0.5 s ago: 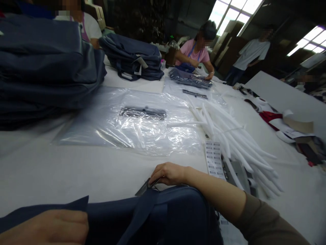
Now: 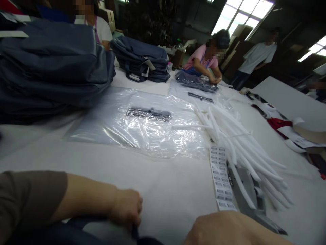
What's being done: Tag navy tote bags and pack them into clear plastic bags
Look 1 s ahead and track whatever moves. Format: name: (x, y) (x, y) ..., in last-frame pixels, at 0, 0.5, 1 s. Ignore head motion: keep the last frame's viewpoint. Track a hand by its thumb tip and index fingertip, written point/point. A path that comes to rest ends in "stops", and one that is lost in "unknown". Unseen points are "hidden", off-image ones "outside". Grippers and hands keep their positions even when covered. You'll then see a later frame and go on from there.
navy tote bag: (107, 235) (143, 194) (136, 186)
left hand: (134, 220)/(133, 224) (143, 175)/(142, 173) (125, 122)/(121, 127)

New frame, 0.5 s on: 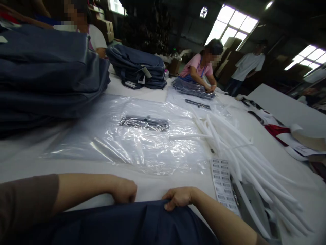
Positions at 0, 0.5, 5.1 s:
navy tote bag: (135, 225) (127, 214) hidden
left hand: (136, 199)/(134, 196) (117, 134)/(112, 139) unknown
right hand: (165, 215)/(163, 214) (172, 152)/(171, 153) (254, 176)/(259, 176)

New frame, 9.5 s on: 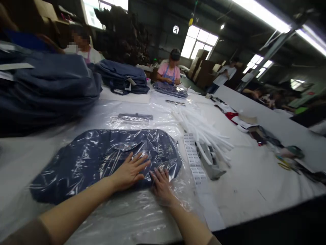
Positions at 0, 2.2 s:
navy tote bag: (110, 163) (115, 175)
left hand: (143, 178)/(148, 163) outside
right hand: (154, 185)/(153, 172) (207, 170)/(205, 172)

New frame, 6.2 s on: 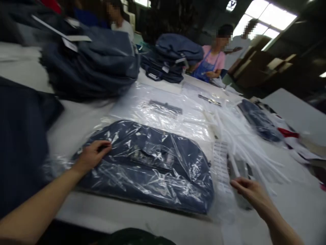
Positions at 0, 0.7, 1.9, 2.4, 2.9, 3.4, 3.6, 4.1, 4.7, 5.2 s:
navy tote bag: (148, 165) (150, 168) hidden (145, 167) (132, 166) (164, 165) stops
clear plastic bag: (145, 167) (148, 169) hidden (145, 166) (132, 166) (164, 166) stops
sheet of barcode stickers: (221, 174) (221, 174) (221, 174) (221, 174) (221, 174) (221, 174) (219, 186) (222, 185) (227, 178) (221, 168)
small barcode sticker: hidden hidden hidden hidden hidden hidden hidden (230, 203) (244, 200) (198, 168)
left hand: (111, 148)/(110, 144) (106, 149)/(108, 144) (79, 105)/(115, 105) (46, 150)/(40, 138) unknown
right hand: (227, 183)/(231, 189) (135, 182)/(141, 182) unknown

